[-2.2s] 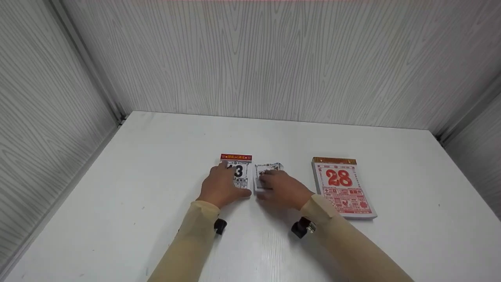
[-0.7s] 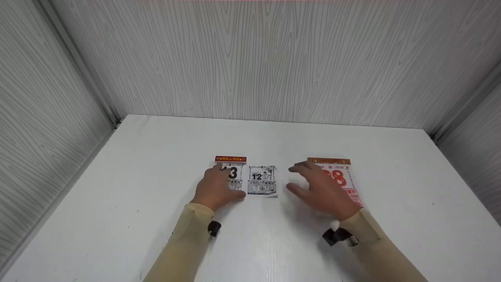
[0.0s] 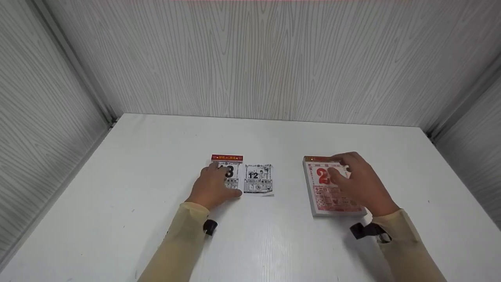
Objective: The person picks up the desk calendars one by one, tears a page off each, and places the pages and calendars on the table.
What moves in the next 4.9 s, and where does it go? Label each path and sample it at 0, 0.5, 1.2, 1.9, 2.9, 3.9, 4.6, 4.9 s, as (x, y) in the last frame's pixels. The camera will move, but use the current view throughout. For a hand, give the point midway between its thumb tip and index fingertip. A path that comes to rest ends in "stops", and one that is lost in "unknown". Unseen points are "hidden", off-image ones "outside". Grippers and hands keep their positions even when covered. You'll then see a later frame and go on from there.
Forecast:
left hand: (231, 177) (233, 173) (288, 190) (313, 198) stops
right hand: (326, 161) (329, 163) (342, 173) (345, 180) (344, 182) (344, 162) (342, 156) (344, 152)

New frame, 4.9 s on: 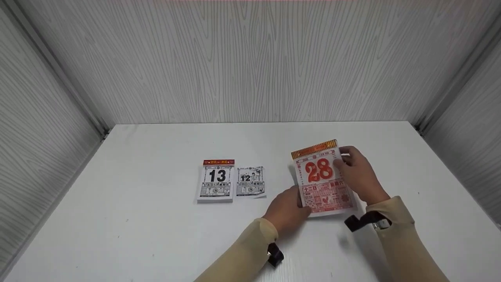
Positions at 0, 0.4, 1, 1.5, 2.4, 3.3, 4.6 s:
large red tear-off calendar with gold binding: (323, 179) (318, 173) (315, 170) (313, 170) (307, 173) (301, 175) (291, 165)
calendar page with red 28: (323, 181) (319, 176) (316, 173) (313, 173) (308, 176) (301, 177) (291, 169)
left hand: (307, 197) (295, 175) (286, 166) (285, 163) (282, 160) (280, 159) (270, 149)
right hand: (332, 149) (331, 144) (328, 141) (328, 142) (321, 145) (314, 149) (306, 145)

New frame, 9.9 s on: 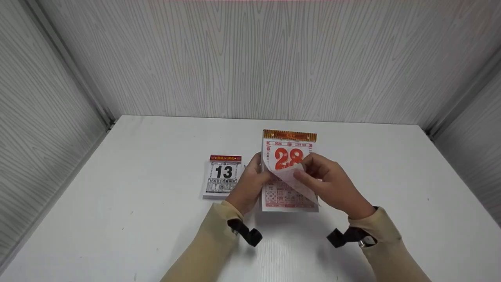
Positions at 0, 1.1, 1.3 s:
right hand: (293, 170) (283, 179) (281, 179)

